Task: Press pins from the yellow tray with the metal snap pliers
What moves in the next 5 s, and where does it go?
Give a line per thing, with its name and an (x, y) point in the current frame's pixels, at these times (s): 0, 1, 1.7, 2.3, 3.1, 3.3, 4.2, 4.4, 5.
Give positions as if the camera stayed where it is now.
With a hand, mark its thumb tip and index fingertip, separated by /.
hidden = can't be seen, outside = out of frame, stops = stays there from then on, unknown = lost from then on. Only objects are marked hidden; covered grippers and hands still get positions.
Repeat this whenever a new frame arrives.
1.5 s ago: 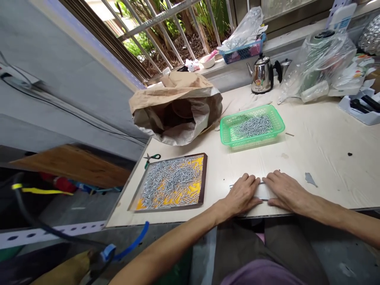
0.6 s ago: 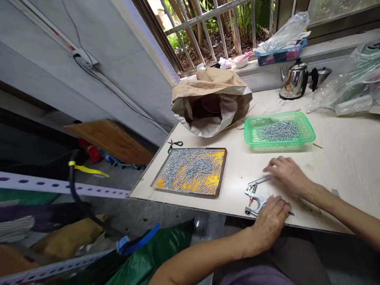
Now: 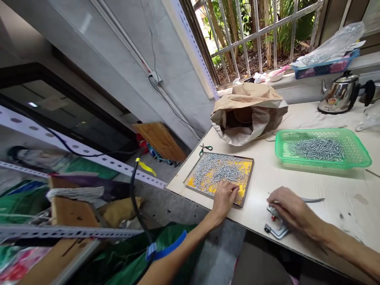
metal snap pliers: (279, 219) (294, 219) (293, 224) (294, 224) (292, 225) (293, 225) (310, 219) (295, 209) (298, 210)
small metal pin: hidden (278, 213) (280, 230) (281, 230) (281, 233) (280, 233) hidden hidden hidden
left hand: (238, 187)/(240, 189) (278, 212)/(272, 213) (282, 230)/(277, 234) (284, 229)/(279, 231) (290, 233)/(279, 234) (284, 229)/(276, 236) (316, 224)/(310, 218) (317, 232)/(319, 218) (331, 259)/(328, 243)
right hand: (275, 199)/(270, 201) (313, 229)/(307, 234) (317, 236)/(311, 241) (319, 242)/(307, 239) (309, 240)/(300, 198) (310, 236)/(302, 204) (324, 222)/(320, 221) (321, 220)/(315, 203) (278, 219)/(282, 225)

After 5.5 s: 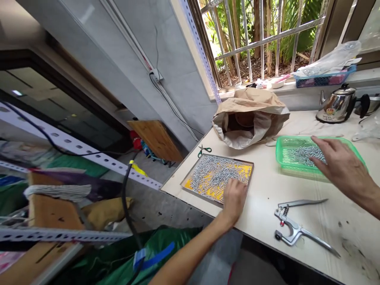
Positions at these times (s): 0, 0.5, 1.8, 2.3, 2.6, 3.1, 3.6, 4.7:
metal snap pliers: (293, 224) (293, 224) (292, 232) (292, 233) (293, 234) (309, 229) (302, 217) (295, 219)
left hand: (245, 187)/(247, 189) (237, 185)/(240, 190) (285, 243)/(275, 242) (285, 241)/(277, 240) (285, 234)/(278, 234) (315, 238)/(311, 229) (295, 223)/(302, 214) (252, 199)/(254, 200)
right hand: (313, 154)/(306, 139) (305, 229)/(307, 237) (305, 245)/(299, 207) (309, 243)/(298, 210) (310, 241)/(302, 217) (320, 237)/(317, 232) (325, 229)/(322, 217) (334, 213)/(323, 213)

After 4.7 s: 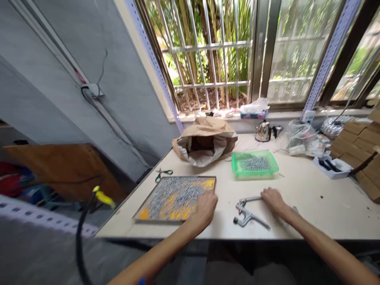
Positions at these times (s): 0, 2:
right hand: (267, 198)/(262, 201) (271, 128)/(275, 126)

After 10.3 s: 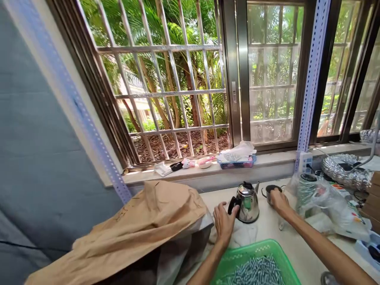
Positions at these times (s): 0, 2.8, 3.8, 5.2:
steel kettle with black handle: (246, 203) (240, 203) (247, 195) (246, 190)
left hand: (234, 205)/(228, 205) (240, 187)/(233, 197) (239, 185)/(237, 192) (241, 190)/(236, 192)

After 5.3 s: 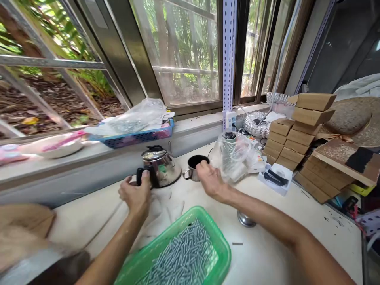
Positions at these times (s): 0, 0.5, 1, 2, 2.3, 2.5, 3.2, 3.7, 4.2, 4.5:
steel cup: (197, 168) (268, 194) (288, 206) (283, 208) stops
left hand: (147, 174)/(136, 177) (169, 217)/(150, 199) unknown
right hand: (203, 171)/(198, 171) (278, 200)/(275, 205) (299, 215)/(292, 215) unknown

